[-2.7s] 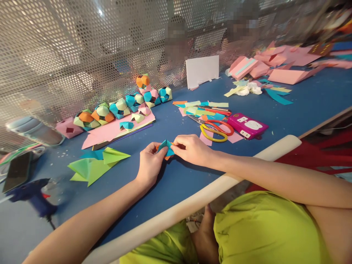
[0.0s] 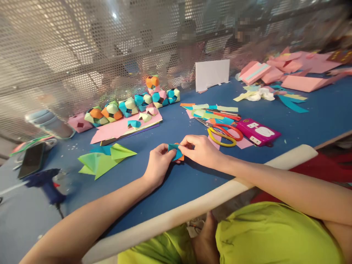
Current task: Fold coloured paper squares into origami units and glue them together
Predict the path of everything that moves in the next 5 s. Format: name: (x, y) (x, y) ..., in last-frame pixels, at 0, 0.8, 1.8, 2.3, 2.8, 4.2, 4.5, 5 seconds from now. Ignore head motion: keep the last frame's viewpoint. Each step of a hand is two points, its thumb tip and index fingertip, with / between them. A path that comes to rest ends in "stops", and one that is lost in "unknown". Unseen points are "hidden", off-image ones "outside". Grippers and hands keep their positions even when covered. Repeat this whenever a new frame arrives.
blue and orange origami unit: (176, 153) hidden outside (44, 239) (45, 238) (51, 239) stops
purple hot glue gun: (46, 183) (46, 183) (72, 174) (82, 219) (67, 236) (77, 234) stops

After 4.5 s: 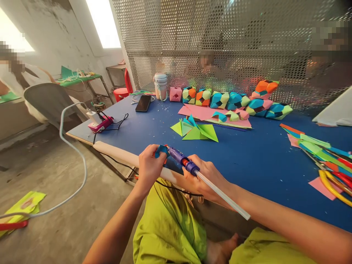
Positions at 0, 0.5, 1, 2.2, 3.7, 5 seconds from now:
blue and orange origami unit: (162, 151) (162, 151) (161, 151) (186, 183) (190, 189) (187, 185)
purple hot glue gun: (183, 160) (184, 161) (189, 160) (197, 150) stops
left hand: (161, 154)/(165, 154) (162, 154)/(165, 154) (161, 155)/(164, 154) (189, 182)/(191, 183) (190, 179)/(194, 183) (182, 178)/(187, 178)
right hand: (187, 170)/(187, 169) (187, 169)/(187, 169) (190, 168)/(193, 170) (194, 180)/(196, 181) (196, 179)/(196, 180) (195, 180)/(192, 182)

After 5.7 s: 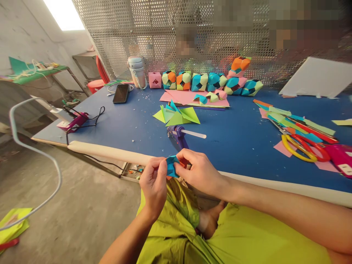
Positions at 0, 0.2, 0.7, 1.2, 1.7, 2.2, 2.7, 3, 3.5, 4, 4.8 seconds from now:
blue and orange origami unit: (172, 166) (172, 168) (172, 166) (172, 166) (173, 166) (160, 158) (151, 153) (147, 151) (149, 152) stops
purple hot glue gun: (177, 134) (177, 134) (177, 134) (177, 134) (177, 134) (177, 135) (177, 135) (170, 157) stops
left hand: (163, 162)/(168, 165) (170, 170)/(170, 161) (170, 161)/(169, 159) (167, 164)/(173, 162) (173, 161)/(171, 157) (161, 152)/(159, 155) (151, 148)/(149, 149) (147, 146)/(147, 147) (148, 147)/(149, 147) stops
right hand: (175, 163)/(178, 168) (177, 163)/(181, 167) (176, 164)/(175, 164) (178, 162)/(176, 163) (179, 164)/(175, 161) (177, 146)/(181, 139) (174, 146)/(175, 148) (171, 164)/(177, 167) stops

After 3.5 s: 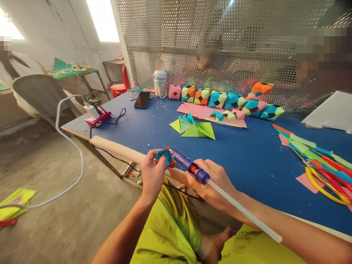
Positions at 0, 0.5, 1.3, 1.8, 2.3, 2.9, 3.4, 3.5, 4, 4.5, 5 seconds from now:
blue and orange origami unit: (166, 158) (166, 158) (166, 159) (165, 158) (163, 159) (174, 167) (196, 178) (197, 178) (198, 181) stops
purple hot glue gun: (190, 166) (190, 167) (189, 168) (191, 169) (198, 157) (201, 147) stops
left hand: (166, 153)/(166, 153) (167, 155)/(166, 154) (166, 156)/(166, 155) (165, 155)/(165, 155) (165, 154)/(163, 154) (177, 161)/(174, 163) (198, 174)/(195, 172) (200, 175)/(197, 173) (198, 171)/(196, 175) (197, 172)/(197, 177) (197, 175)/(199, 174)
right hand: (188, 171)/(192, 177) (189, 172)/(192, 176) (189, 173)/(193, 178) (190, 173)/(194, 179) (194, 163)/(197, 167) (205, 158)/(208, 156) (206, 174)/(206, 174) (207, 173)/(207, 175) (208, 175)/(204, 175) (207, 175)/(204, 178) (207, 174)/(206, 172)

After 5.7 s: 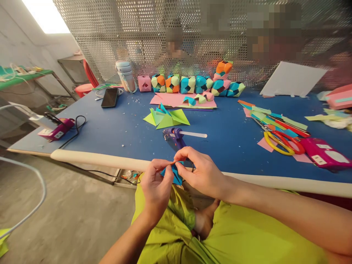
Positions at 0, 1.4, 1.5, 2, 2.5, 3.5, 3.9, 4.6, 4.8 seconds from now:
blue and orange origami unit: (173, 175) (168, 167) (168, 166) (164, 164) (151, 157) stops
purple hot glue gun: (174, 136) (174, 136) (174, 136) (176, 137) (177, 160) (172, 166) (172, 165) (180, 146) (182, 137)
left hand: (170, 166)/(171, 166) (167, 158)/(164, 161) (166, 158)/(163, 161) (161, 156)/(160, 155) (150, 150)/(150, 150) (152, 152)/(151, 152) (152, 152)/(151, 153) (146, 151)/(144, 154) (148, 153)/(145, 154)
right hand: (179, 163)/(176, 163) (185, 150)/(187, 152) (182, 148)/(184, 145) (176, 146)/(173, 145) (176, 167)/(177, 167) (177, 171)/(177, 173) (177, 171)/(177, 173) (177, 154)/(181, 158) (178, 144)/(180, 146)

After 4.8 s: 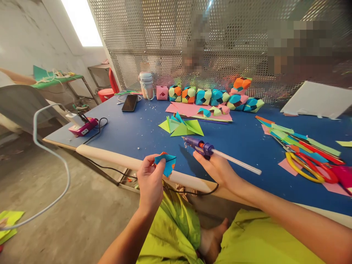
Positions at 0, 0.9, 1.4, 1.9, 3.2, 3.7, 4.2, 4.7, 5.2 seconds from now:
blue and orange origami unit: (167, 164) (192, 178) (195, 182) (193, 182) (196, 186) (197, 190) (197, 188) (195, 184) (195, 188)
left hand: (165, 157)/(162, 158) (189, 172)/(191, 173) (193, 173)/(191, 172) (189, 170)/(189, 172) (192, 175)/(195, 179) (194, 178)/(197, 182) (192, 177)/(197, 179) (190, 174)/(193, 173) (193, 178)/(196, 179)
right hand: (194, 153)/(194, 155) (203, 173)/(201, 169) (200, 171)/(198, 175) (199, 173)/(195, 174) (196, 173)/(196, 178) (200, 176)/(203, 185) (204, 175)/(201, 183) (202, 175)/(197, 177) (201, 177)/(196, 180)

